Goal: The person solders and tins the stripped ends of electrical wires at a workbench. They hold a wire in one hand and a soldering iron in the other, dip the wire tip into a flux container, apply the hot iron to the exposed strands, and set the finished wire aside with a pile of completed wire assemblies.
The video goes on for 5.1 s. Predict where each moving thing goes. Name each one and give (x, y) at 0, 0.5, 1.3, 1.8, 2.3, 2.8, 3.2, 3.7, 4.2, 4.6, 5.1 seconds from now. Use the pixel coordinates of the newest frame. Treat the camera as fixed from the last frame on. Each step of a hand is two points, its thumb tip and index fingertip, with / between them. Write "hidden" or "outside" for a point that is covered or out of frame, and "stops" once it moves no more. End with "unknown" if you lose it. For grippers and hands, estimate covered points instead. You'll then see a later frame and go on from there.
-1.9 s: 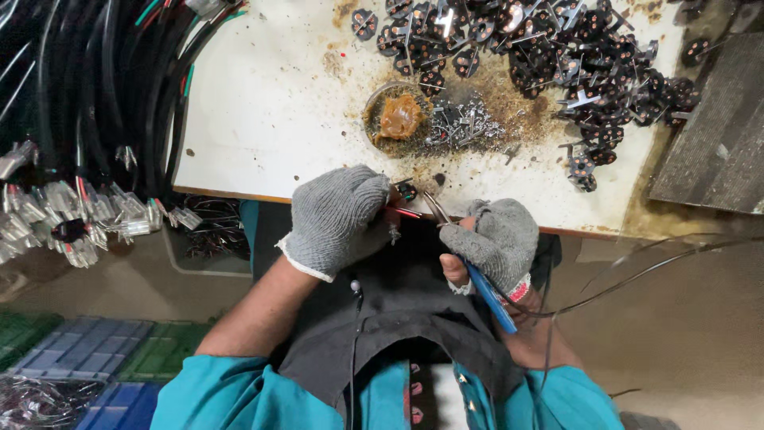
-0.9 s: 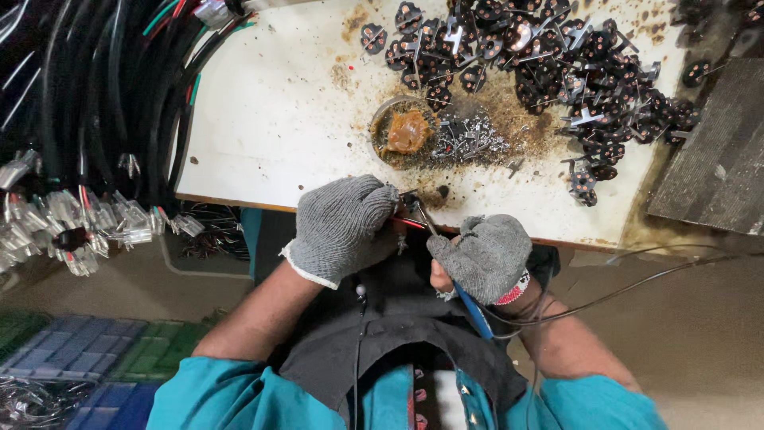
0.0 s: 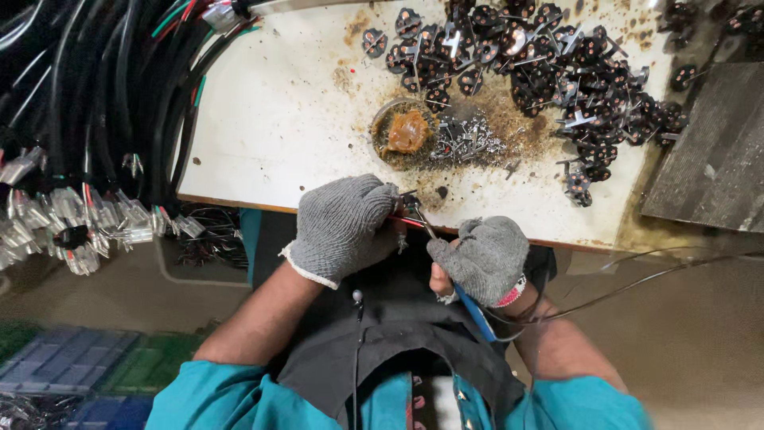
blue-handled soldering iron: (456, 284) (467, 280) (469, 236) (478, 240) (480, 243) (509, 225) (488, 237) (485, 237) (476, 251) (452, 244) (451, 235)
black cable with red and green wires: (393, 217) (393, 217) (397, 218) (397, 225) (394, 223) (328, 160) (334, 148) (334, 144) (384, 240) (392, 243) (388, 218)
round black socket plate: (409, 201) (410, 203) (408, 202) (414, 211) (403, 190) (326, 117) (336, 108) (335, 105) (413, 219) (413, 230) (405, 200)
left hand: (399, 228)/(387, 212) (398, 230)/(388, 212) (400, 231)/(392, 208) (403, 231)/(398, 226) (402, 243)/(397, 232) (362, 173)/(344, 178) (362, 155)/(345, 154) (358, 150)/(341, 149) (400, 266)/(388, 255) (395, 269)/(384, 251) (387, 234)/(376, 219)
right hand: (436, 266)/(432, 257) (440, 257)/(444, 245) (421, 221)/(432, 206) (431, 228)/(448, 219) (426, 231)/(449, 218) (456, 201)/(481, 194) (446, 206)/(452, 200) (444, 203)/(449, 195) (412, 237)/(432, 214) (421, 227)/(415, 211) (412, 216)/(419, 190)

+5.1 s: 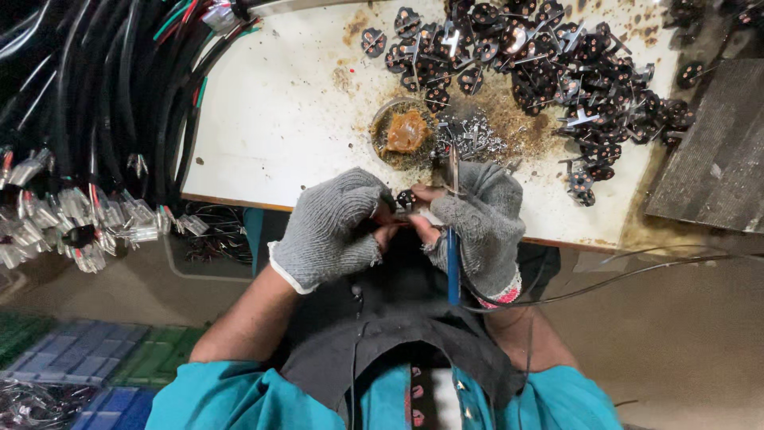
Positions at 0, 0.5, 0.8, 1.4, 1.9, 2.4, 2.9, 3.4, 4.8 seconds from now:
blue-handled soldering iron: (452, 234) (451, 233) (450, 231) (457, 280) (448, 277) (447, 275) (463, 277) (451, 280) (476, 222)
black cable with red and green wires: (389, 217) (396, 205) (395, 203) (393, 207) (395, 202) (394, 204) stops
left hand: (389, 233)/(377, 219) (394, 225)/(386, 207) (392, 224)/(387, 200) (396, 216)/(388, 200) (399, 216)/(391, 203) (399, 214)/(392, 201) (395, 211)/(388, 203) (397, 212)/(394, 197) (399, 215)/(398, 194)
right hand: (413, 216)/(420, 189) (407, 221)/(418, 196) (409, 222)/(419, 197) (427, 262)/(430, 243) (431, 270)/(426, 254) (430, 263)/(428, 249) (441, 256)/(436, 239) (434, 262)/(427, 248) (431, 215)/(445, 203)

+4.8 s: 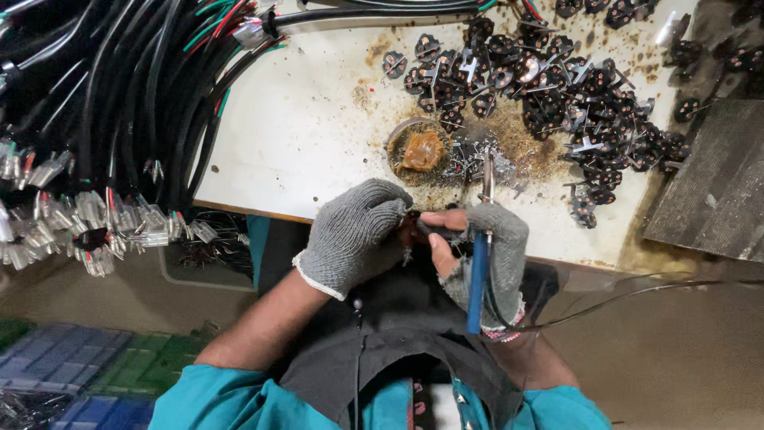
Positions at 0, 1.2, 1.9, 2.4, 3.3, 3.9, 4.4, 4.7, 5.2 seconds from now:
blue-handled soldering iron: (482, 240) (478, 239) (469, 256) (489, 252) (467, 261) (451, 250) (457, 254) (469, 295) (461, 295)
black cable with red and green wires: (405, 223) (408, 225) (406, 229) (415, 247) (409, 240) (402, 228) stops
round black socket plate: (413, 219) (415, 218) (416, 228) (416, 231) (417, 236) (408, 219) stops
left hand: (406, 230)/(406, 209) (405, 231)/(405, 212) (399, 236)/(397, 230) (412, 254)/(409, 242) (391, 264)/(394, 241) (400, 246)/(395, 227) (406, 245)/(396, 227) (405, 235)/(391, 228) (403, 233)/(393, 219)
right hand: (439, 232)/(453, 220) (436, 226)/(433, 217) (440, 233)/(438, 220) (439, 254)/(439, 232) (425, 244)/(436, 242) (416, 235)/(436, 233) (420, 243)/(437, 230) (432, 289)/(444, 257) (433, 275)/(432, 265)

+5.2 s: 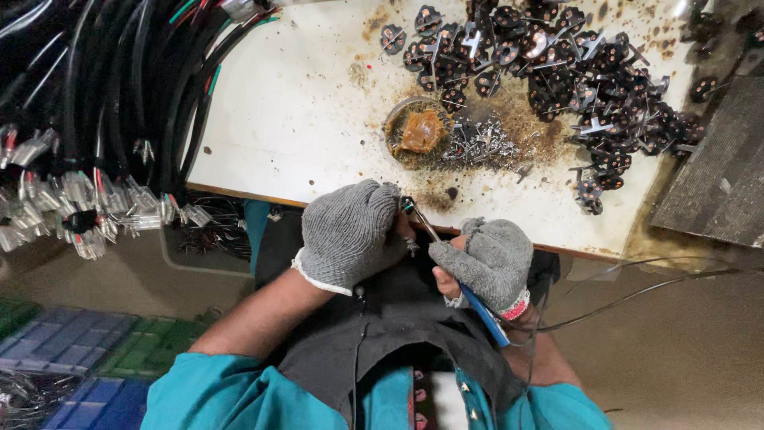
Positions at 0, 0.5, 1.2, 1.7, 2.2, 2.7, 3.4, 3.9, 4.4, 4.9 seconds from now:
blue-handled soldering iron: (461, 283) (458, 279) (457, 275) (489, 250) (458, 223) (484, 225) (447, 233) (466, 225) (499, 224) (487, 230)
black cable with red and green wires: (402, 211) (400, 208) (401, 208) (403, 208) (406, 207) (405, 202) (393, 208) (361, 242) hidden hidden
left hand: (403, 219)/(392, 205) (404, 221)/(391, 205) (402, 217)/(391, 204) (403, 212)/(392, 202) (404, 210)/(394, 199) (404, 209)/(392, 201) (399, 212)/(388, 197) (343, 258)/(339, 245) (432, 153)/(442, 116) (280, 215)/(276, 212)
right hand: (433, 262)/(432, 251) (428, 261)/(427, 246) (431, 258)/(433, 243) (444, 242)/(457, 227) (422, 201)/(422, 190) (435, 207)/(463, 196) (424, 204)/(419, 195) (434, 200)/(435, 191) (454, 199)/(484, 189) (437, 205)/(465, 200)

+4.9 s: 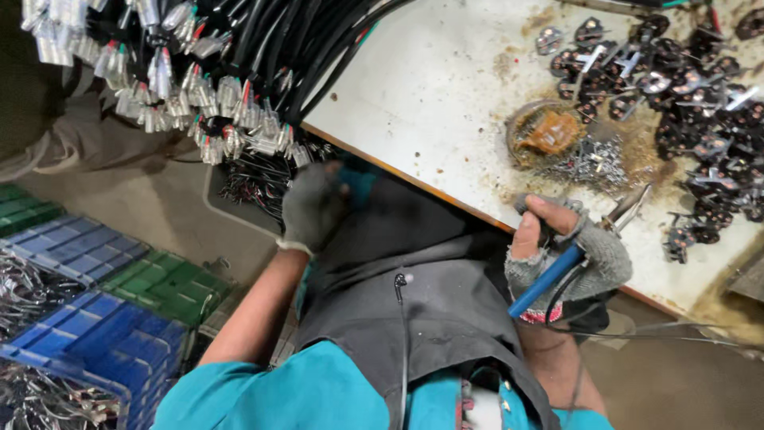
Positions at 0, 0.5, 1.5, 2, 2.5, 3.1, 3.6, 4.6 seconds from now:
blue-handled soldering iron: (578, 252) (573, 252) (574, 253) (550, 269) (578, 317) (569, 301) (532, 336) (566, 283)
black cable with red and green wires: hidden hidden hidden (219, 219) (440, 248) (458, 263) (452, 264) (462, 249)
left hand: (351, 187)/(348, 183) (355, 182)/(352, 178) (283, 127)/(270, 120) (239, 208)/(258, 200) (392, 253)/(409, 232) (470, 267)/(451, 262) (485, 278)/(501, 248) (474, 265)/(484, 253)
right hand: (529, 216)/(563, 218) (527, 214)/(555, 217) (529, 216)/(564, 217) (516, 248)/(521, 227) (510, 298)/(507, 275) (503, 282)/(506, 277) (488, 270)/(487, 291) (503, 266)/(526, 257)

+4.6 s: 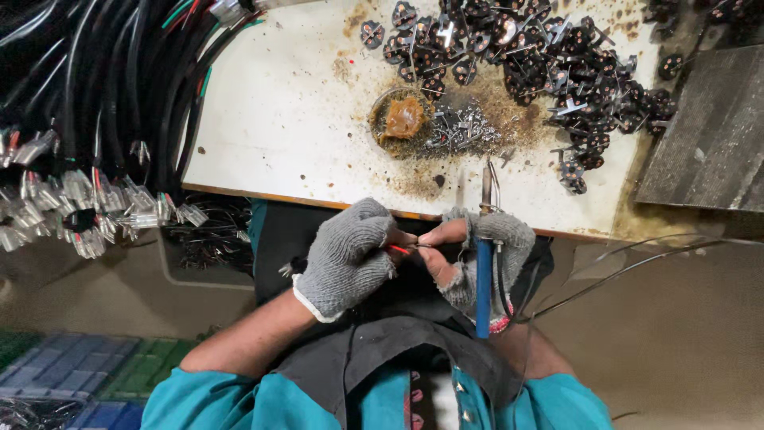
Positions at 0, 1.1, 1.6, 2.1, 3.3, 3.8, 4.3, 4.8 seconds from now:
blue-handled soldering iron: (485, 246) (574, 168) (447, 222) (446, 228) (461, 221) (474, 252) (468, 270) (457, 271)
black cable with red and green wires: (382, 247) (357, 214) (355, 215) (353, 206) (337, 165) (388, 216) (389, 208) (391, 208)
round black socket plate: hidden hidden hidden (435, 184) (419, 194) stops
round black socket plate: hidden (520, 124) (503, 140) stops
left hand: (399, 258)/(403, 244) (386, 212)/(380, 207) (387, 216)/(377, 210) (388, 203)/(371, 202) (372, 169)/(359, 167) (398, 225)/(395, 207) (397, 222)/(390, 198) (401, 219)/(392, 199)
right hand: (425, 250)/(443, 234) (516, 139)/(545, 122) (426, 197)/(431, 185) (425, 224)/(436, 207) (416, 204)/(433, 191) (441, 265)/(459, 221) (442, 256)/(443, 240) (436, 244)/(443, 261)

